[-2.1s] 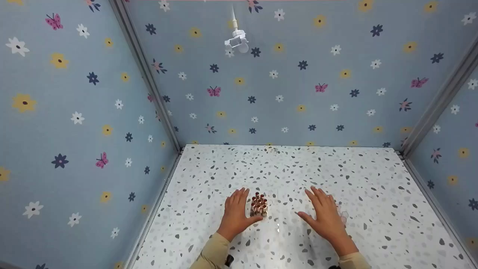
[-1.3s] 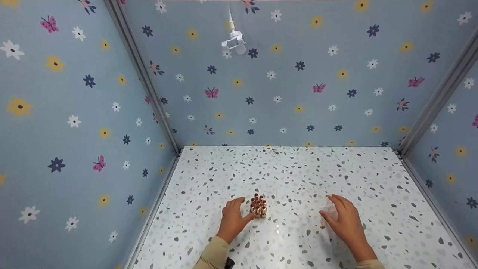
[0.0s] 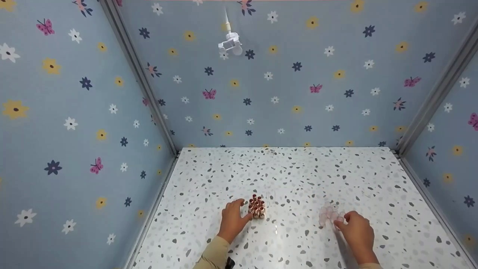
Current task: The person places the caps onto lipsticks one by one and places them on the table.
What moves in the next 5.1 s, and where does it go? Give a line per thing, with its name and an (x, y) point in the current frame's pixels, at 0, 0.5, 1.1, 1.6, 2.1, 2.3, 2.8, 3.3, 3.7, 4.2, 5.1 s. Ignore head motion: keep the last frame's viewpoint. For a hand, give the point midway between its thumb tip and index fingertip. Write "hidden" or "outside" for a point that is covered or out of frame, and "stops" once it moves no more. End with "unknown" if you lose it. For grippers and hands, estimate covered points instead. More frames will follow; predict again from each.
small gold lipstick tube: hidden hidden (251, 211) (250, 211) (247, 209) (248, 208) (269, 214) (278, 217) (279, 217) stops
clear pink lipstick cap: (340, 219) (340, 219) (343, 216) (334, 207) (323, 203) (316, 201) (296, 198) (284, 207) (283, 212) stops
left hand: (243, 203) (243, 205) (246, 207) (247, 209) (243, 208) (245, 207) (266, 213) (275, 215) (276, 214) stops
right hand: (335, 217) (335, 219) (339, 213) (330, 202) (319, 198) (313, 196) (293, 193) (279, 203) (276, 207) stops

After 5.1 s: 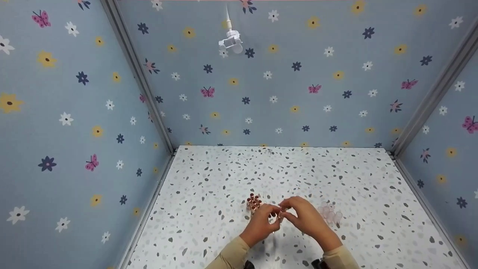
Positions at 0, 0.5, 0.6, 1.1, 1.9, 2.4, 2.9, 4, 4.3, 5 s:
small gold lipstick tube: (279, 216) (282, 217) (282, 216) (290, 206) (293, 194) (298, 196) stops
clear pink lipstick cap: (282, 211) (284, 212) (284, 212) (292, 202) (295, 189) (299, 192) stops
left hand: (276, 212) (278, 214) (278, 214) (285, 203) (288, 191) (292, 195) (288, 195) (247, 206) stops
right hand: (276, 206) (277, 208) (277, 208) (296, 201) (315, 206) (320, 205) (321, 205) (330, 205) (331, 205) (331, 211)

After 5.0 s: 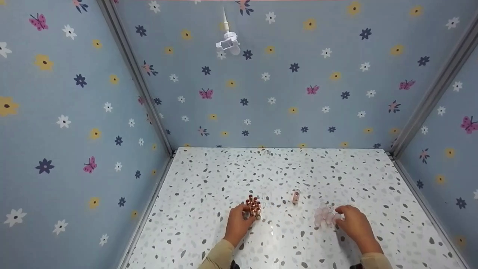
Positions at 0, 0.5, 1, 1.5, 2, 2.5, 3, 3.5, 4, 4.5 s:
small gold lipstick tube: (252, 214) (252, 213) (253, 213) (264, 209) (281, 213) (285, 213) (284, 213) (284, 214) (284, 212) (286, 198)
clear pink lipstick cap: (337, 216) (340, 209) (326, 202) (307, 201) (289, 204) (288, 208) (287, 208) (286, 210) (285, 207) (286, 194)
left hand: (248, 210) (249, 210) (249, 211) (260, 207) (278, 213) (280, 212) (281, 210) (281, 211) (280, 209) (282, 195)
right hand: (330, 213) (335, 205) (319, 198) (303, 197) (284, 199) (281, 203) (280, 203) (279, 204) (296, 203) (312, 207)

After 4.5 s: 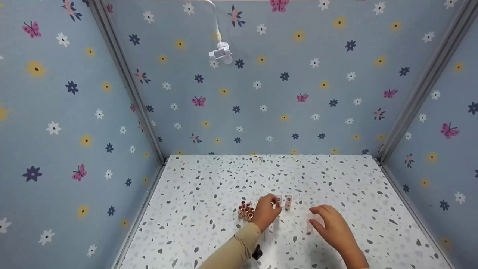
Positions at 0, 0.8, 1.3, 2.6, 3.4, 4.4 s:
left hand: (274, 201) (274, 200) (271, 200) (250, 217) (245, 218) (254, 219)
right hand: (304, 212) (311, 211) (311, 211) (317, 217) (317, 220) (316, 207)

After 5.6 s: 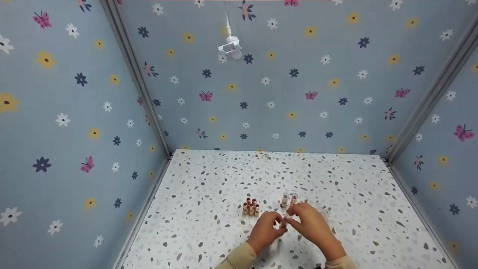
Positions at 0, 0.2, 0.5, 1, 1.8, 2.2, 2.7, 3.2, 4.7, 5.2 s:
small gold lipstick tube: (283, 224) (283, 225) (283, 224) (280, 214) (277, 194) (278, 195) (278, 198) (278, 200) stops
clear pink lipstick cap: (287, 217) (285, 219) (286, 220) (283, 210) (279, 190) (280, 191) (279, 194) (279, 196) stops
left hand: (279, 223) (280, 223) (280, 223) (277, 212) (273, 193) (273, 193) (272, 195) (271, 200) (244, 207) (251, 216)
right hand: (282, 214) (281, 215) (280, 216) (293, 211) (308, 212) (309, 211) (311, 211) (312, 210) (311, 213) (314, 214)

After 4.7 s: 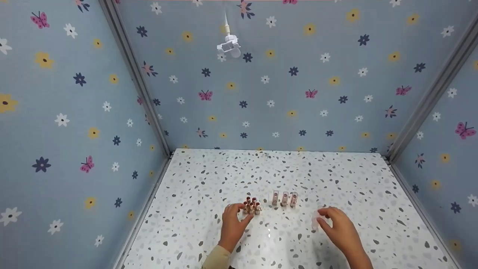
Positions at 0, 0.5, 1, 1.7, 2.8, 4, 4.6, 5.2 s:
small gold lipstick tube: (246, 208) (246, 208) (246, 208) (245, 207) (256, 217) (278, 224) (280, 222) (283, 223)
clear pink lipstick cap: hidden hidden hidden (330, 214) (328, 207) (283, 214) (282, 216) (285, 218)
left hand: (244, 206) (251, 214) (245, 206) (242, 205) (253, 219) (274, 223) (276, 220) (281, 218)
right hand: (311, 212) (314, 212) (324, 212) (327, 211) (324, 201) (278, 209) (277, 212) (281, 212)

